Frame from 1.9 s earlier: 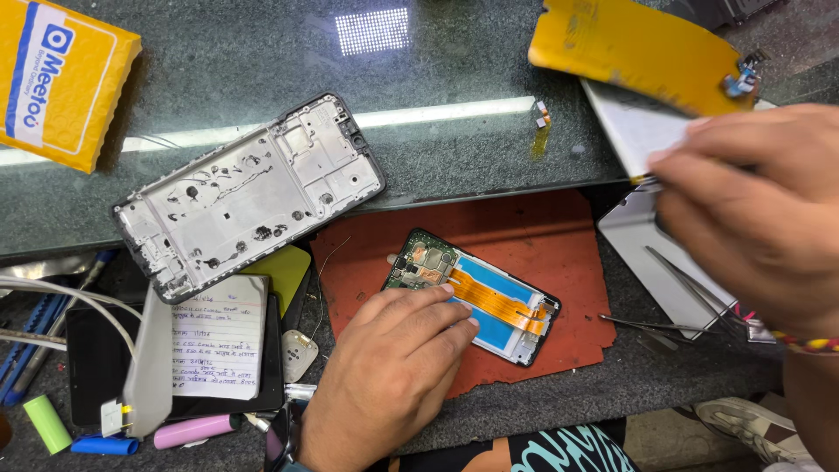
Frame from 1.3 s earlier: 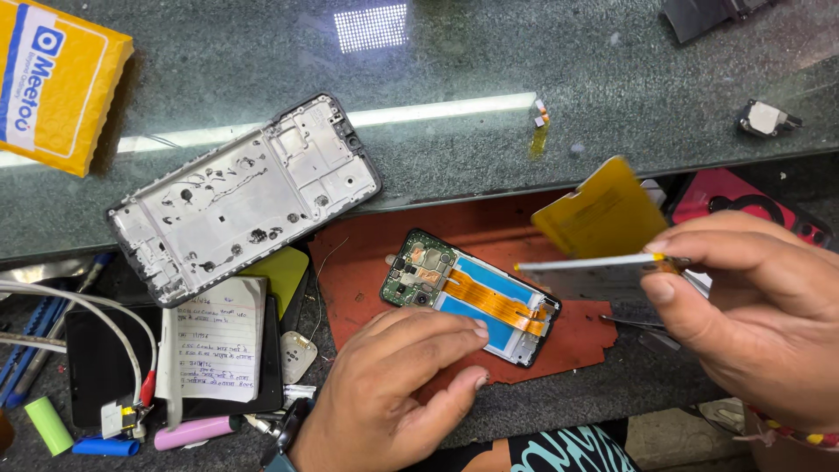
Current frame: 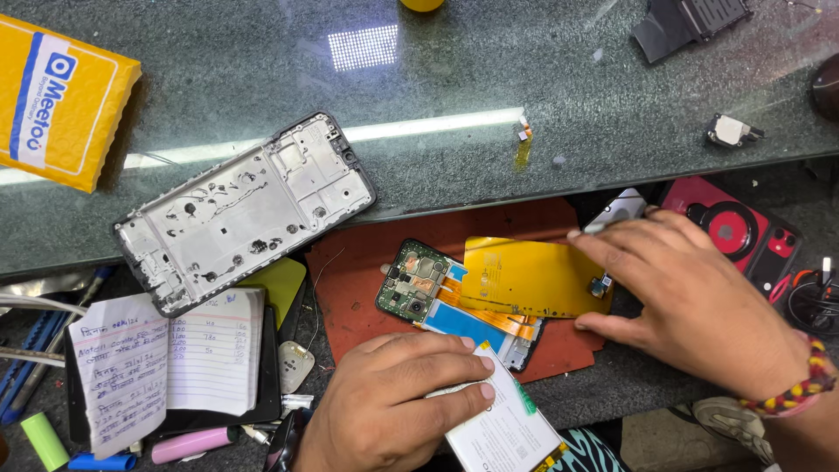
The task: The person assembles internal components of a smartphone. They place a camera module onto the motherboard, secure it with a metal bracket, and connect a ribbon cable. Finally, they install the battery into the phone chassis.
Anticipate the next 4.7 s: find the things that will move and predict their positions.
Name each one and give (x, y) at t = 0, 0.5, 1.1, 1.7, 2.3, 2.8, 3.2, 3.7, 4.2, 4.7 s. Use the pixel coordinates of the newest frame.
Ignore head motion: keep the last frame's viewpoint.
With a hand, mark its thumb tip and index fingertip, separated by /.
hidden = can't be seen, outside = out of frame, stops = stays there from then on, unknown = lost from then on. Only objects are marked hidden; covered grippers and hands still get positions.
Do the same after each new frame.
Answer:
silver phone battery: (493, 425) (486, 410) (463, 458) (540, 408) (464, 303) (470, 300) (477, 306) stops
yellow plastic film sheet: (535, 277) (659, 140) hidden hidden hidden hidden hidden hidden hidden hidden
left hand: (469, 407)/(483, 393) (469, 389)/(480, 381) (479, 463)/(487, 455) (478, 408)/(489, 374) (406, 307)/(398, 291) (440, 328)/(437, 307) (447, 340)/(449, 316) (440, 340)/(447, 322) (438, 328)/(438, 309) (443, 333)/(443, 309)
right hand: (585, 324)/(575, 232) (708, 182)/(684, 159) outside/(502, 451) outside/(556, 428) (451, 350)/(486, 320) (453, 353)/(486, 304) (536, 310)/(534, 291) (518, 313)/(518, 294) (501, 341)/(503, 282) (514, 321)/(512, 279)

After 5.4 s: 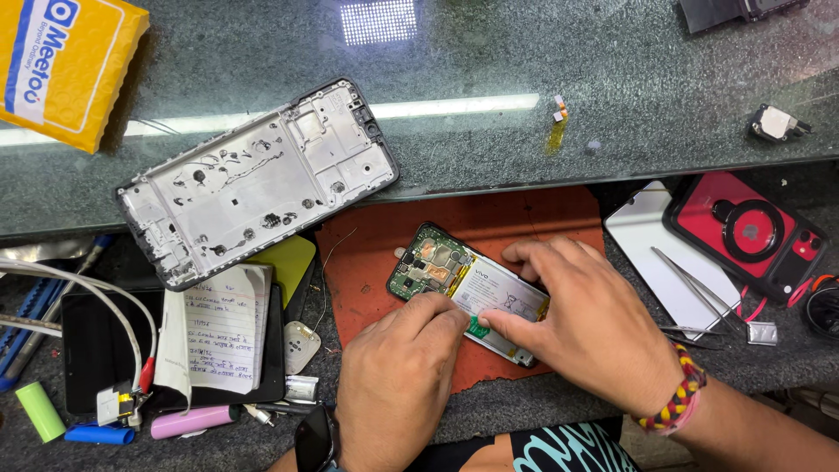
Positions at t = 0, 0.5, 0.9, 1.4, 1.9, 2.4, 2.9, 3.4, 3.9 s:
silver phone battery: (499, 307) (507, 333) (503, 372) (516, 371) (520, 374) (522, 377) (505, 360) (498, 425) (495, 419)
phone chassis with green motherboard: (477, 294) (491, 308) (491, 336) (519, 346) (522, 350) (524, 352) (489, 328) (471, 397) (463, 390)
left hand: (455, 340)/(459, 321) (458, 338)/(393, 323) (486, 374)/(494, 353) (504, 393)/(501, 366) (506, 397)/(481, 392) (506, 401)/(489, 392) (494, 378)/(493, 358) (462, 423)/(483, 279) (446, 433)/(448, 266)
right hand: (489, 318)/(514, 251) (526, 331)/(516, 314) (543, 344)/(518, 311) (557, 347)/(537, 334) (558, 351)/(544, 344) (556, 352)/(546, 342) (528, 344)/(504, 325) (517, 398)/(455, 420) (513, 364)/(478, 342)

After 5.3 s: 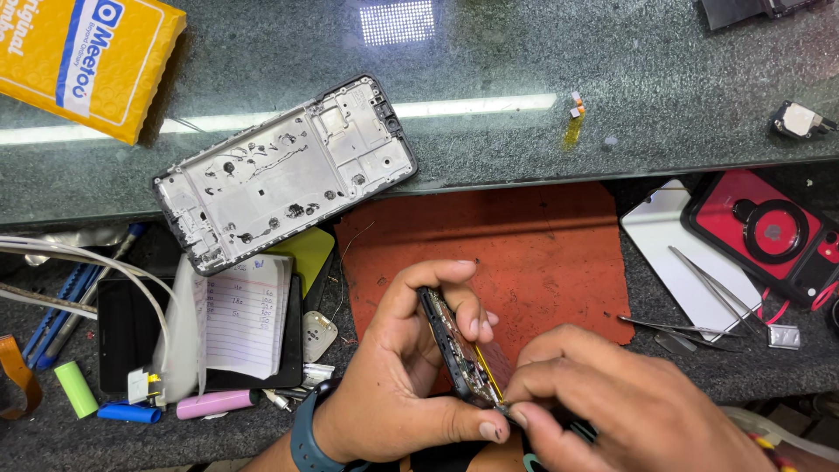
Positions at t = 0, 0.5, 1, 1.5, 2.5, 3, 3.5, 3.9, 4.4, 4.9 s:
silver phone battery: (496, 371) (502, 381) (491, 407) (474, 416) (474, 426) (478, 421) (468, 404) (473, 413) (470, 407) (475, 432)
phone chassis with green motherboard: (469, 357) (473, 358) (463, 371) (452, 378) (460, 387) (461, 381) (454, 373) (457, 385) (455, 378) (469, 387)
metal tweezers: (679, 329) (667, 321) (733, 347) (543, 449) (502, 461) (504, 457) (487, 458) (513, 459) (488, 453) (605, 419)
left hand: (496, 431)/(468, 271) (477, 404)/(450, 255) (427, 364)/(460, 242) (406, 370)/(476, 242) (421, 379)/(494, 249) (434, 389)/(491, 248) (420, 371)/(482, 243) (425, 382)/(490, 250) (423, 375)/(483, 247) (448, 346)/(503, 269)
right hand: (523, 427)/(525, 403) (647, 332)/(652, 299) (719, 356)/(699, 320) outside (572, 469)/(551, 455) (547, 469)/(526, 442) outside/(495, 467) (502, 471)/(546, 469) outside (555, 423)/(594, 433)

